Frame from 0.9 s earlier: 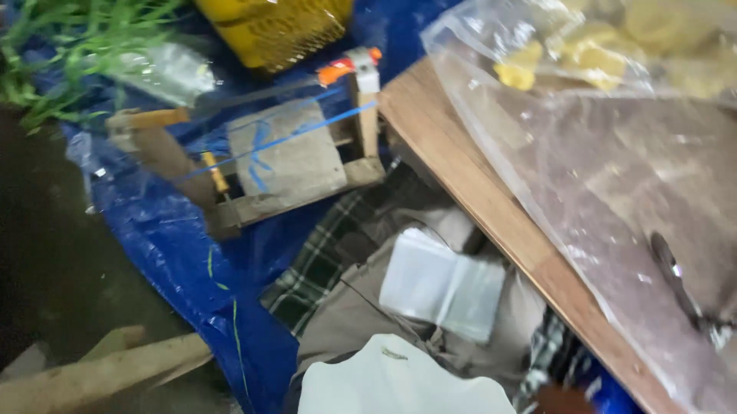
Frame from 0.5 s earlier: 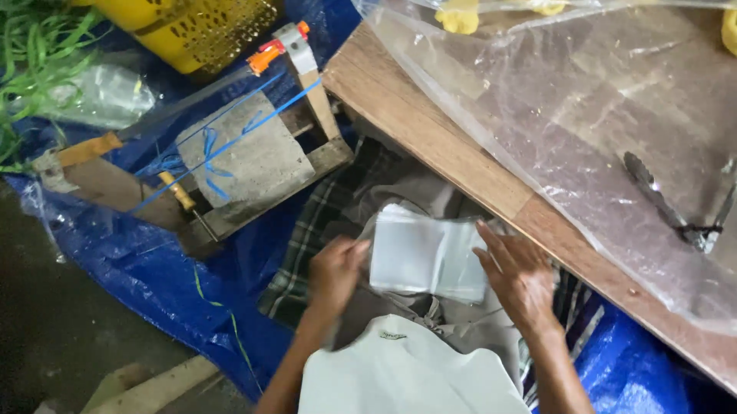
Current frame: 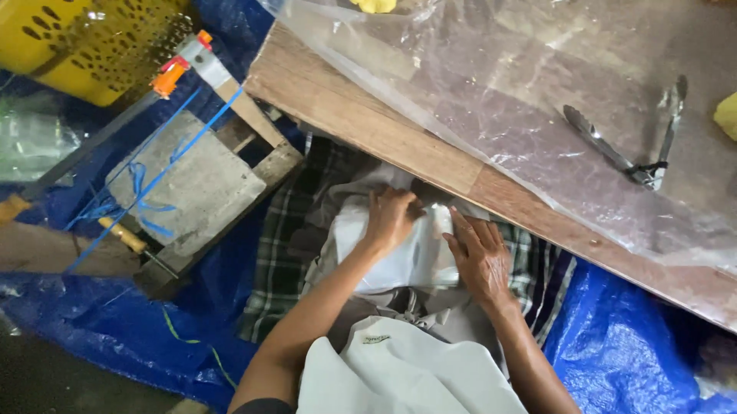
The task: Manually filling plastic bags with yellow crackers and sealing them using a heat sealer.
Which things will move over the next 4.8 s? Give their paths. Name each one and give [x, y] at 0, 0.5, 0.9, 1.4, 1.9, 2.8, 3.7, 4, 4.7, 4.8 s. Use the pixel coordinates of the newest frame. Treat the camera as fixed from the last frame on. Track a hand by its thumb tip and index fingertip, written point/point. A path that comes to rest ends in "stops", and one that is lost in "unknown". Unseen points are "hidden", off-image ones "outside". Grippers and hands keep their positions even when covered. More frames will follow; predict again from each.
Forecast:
small clear plastic bag: [431, 241] [445, 238] [445, 233] [451, 236] [460, 231] [474, 229] [450, 223] [440, 217] [440, 205] [441, 202]
left hand: [426, 216]/[420, 204] [451, 204]/[450, 189] [452, 200]/[451, 200] [445, 206]/[451, 201] [463, 190]/[457, 191] [468, 210]/[476, 204] [431, 193]/[433, 198] [420, 176]/[417, 175] [400, 164]/[404, 159] [402, 162]/[405, 159]
right hand: [445, 232]/[451, 209] [463, 213]/[490, 170] [467, 202]/[482, 174] [494, 196]/[476, 183] [500, 203]/[478, 194] [511, 233]/[490, 214] [549, 202]/[546, 189] [545, 197]/[561, 176] [582, 122]/[688, 56] [595, 103]/[705, 38]

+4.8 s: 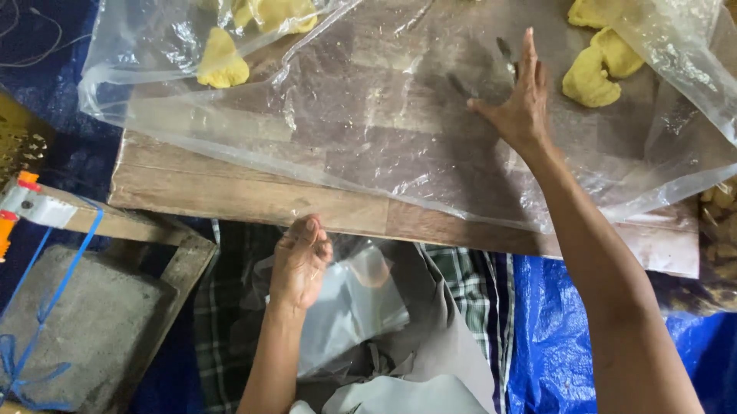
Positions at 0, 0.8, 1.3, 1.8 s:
small clear plastic bag: [355, 265] [342, 236] [368, 239] [369, 253]
metal tongs: [493, 87] [520, 77] [532, 177] [513, 218]
large yellow cracker: hidden [449, 46] [438, 161] [377, 214]
small curled yellow cracker: hidden [486, 48] [465, 85] [465, 85]
left hand: [310, 228]/[313, 221] [298, 206]/[304, 200] [328, 216]/[335, 211] [323, 232]/[334, 226]
right hand: [471, 104]/[531, 32] [495, 83]/[498, 38] [526, 180]/[474, 203] [571, 244]/[557, 230]

